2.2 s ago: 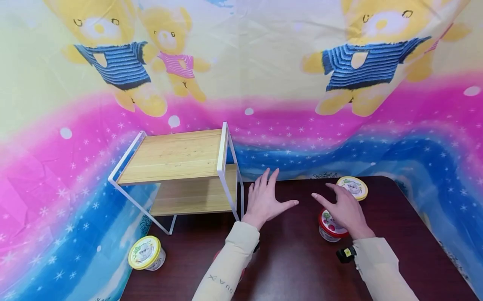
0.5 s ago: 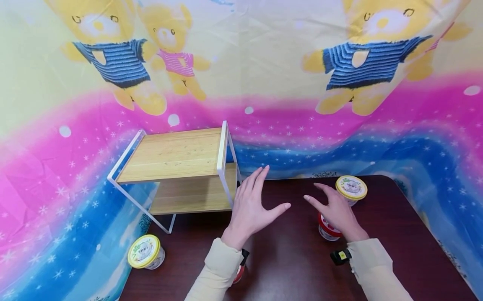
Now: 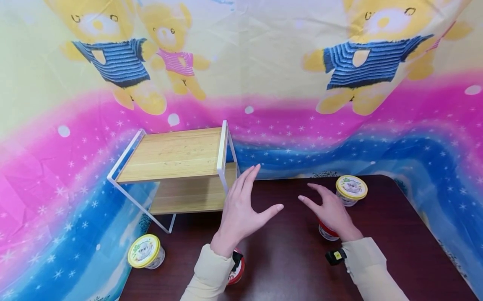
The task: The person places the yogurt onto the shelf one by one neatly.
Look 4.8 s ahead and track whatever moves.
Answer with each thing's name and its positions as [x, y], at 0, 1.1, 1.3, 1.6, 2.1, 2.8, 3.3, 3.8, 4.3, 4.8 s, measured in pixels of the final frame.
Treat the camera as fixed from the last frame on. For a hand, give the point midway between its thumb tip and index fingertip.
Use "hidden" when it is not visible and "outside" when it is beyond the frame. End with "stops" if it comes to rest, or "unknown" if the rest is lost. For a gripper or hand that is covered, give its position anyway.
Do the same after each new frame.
left hand: [274, 186] [236, 187] [221, 186] [195, 186] [147, 191] [117, 200] [123, 210] [129, 219] [133, 226] [140, 238]
right hand: [308, 191] [297, 190] [295, 188] [288, 188] [279, 188] [269, 189] unknown

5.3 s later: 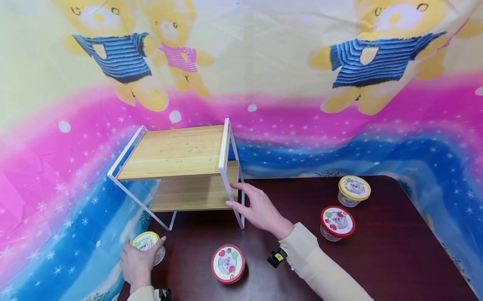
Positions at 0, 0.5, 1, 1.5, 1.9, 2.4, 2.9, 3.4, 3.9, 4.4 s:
yellow-lidded yogurt cup: [148, 248] [148, 248] [148, 248] [148, 247] [149, 244] [151, 239] [148, 231] [145, 227] [143, 225] [142, 220]
left hand: [146, 241] [147, 246] [147, 248] [148, 248] [149, 244] [150, 238] [146, 228] [143, 222] [139, 219] [137, 214]
right hand: [232, 194] [227, 185] stops

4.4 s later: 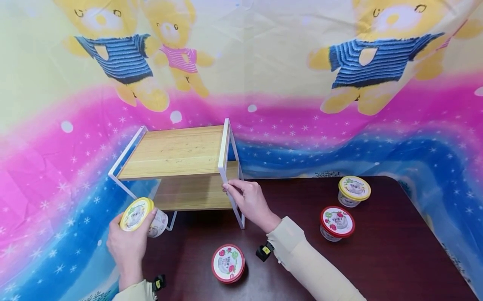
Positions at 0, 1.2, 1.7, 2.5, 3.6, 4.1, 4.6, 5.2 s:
yellow-lidded yogurt cup: [143, 218] [135, 211] [133, 208] [130, 202] [120, 190] [117, 181] [117, 174] [119, 163]
left hand: [138, 213] [132, 205] [130, 201] [127, 195] [115, 184] [112, 175] [112, 165] [113, 155]

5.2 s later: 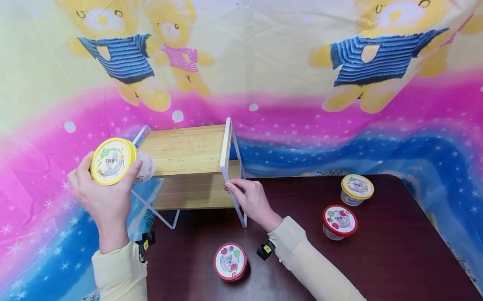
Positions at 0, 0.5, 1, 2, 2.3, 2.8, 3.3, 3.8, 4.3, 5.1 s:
yellow-lidded yogurt cup: [122, 163] [124, 155] [127, 149] [135, 149] stops
left hand: [115, 155] [120, 146] [124, 140] [130, 138] [130, 138] [130, 138] [129, 137] [131, 136] [130, 136] [124, 136]

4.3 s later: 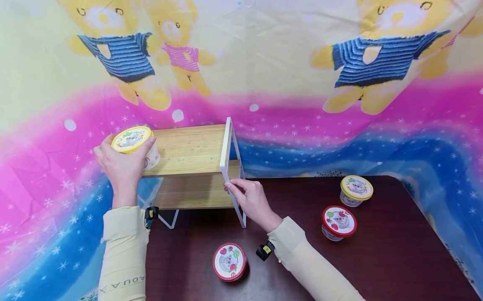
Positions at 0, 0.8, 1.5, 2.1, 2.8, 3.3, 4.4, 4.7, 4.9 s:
left hand: [130, 135] [124, 135] [124, 139] [129, 147] [136, 158] [140, 167] [153, 184] [159, 189] [163, 192]

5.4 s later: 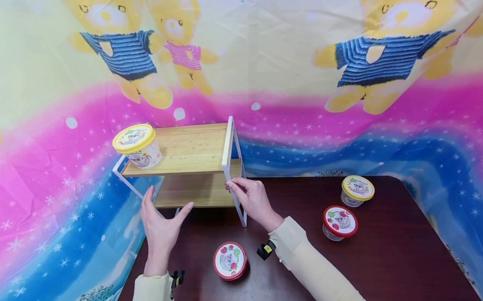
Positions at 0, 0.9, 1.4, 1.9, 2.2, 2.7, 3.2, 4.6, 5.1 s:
red-lidded yogurt cup: [229, 261] [229, 261] [229, 261] [229, 261] [229, 261] [229, 261] [232, 261] [230, 248] [228, 244]
left hand: [173, 195] [202, 212] [214, 222] [226, 236] [237, 247] [241, 254] [240, 261] [233, 248] [231, 244]

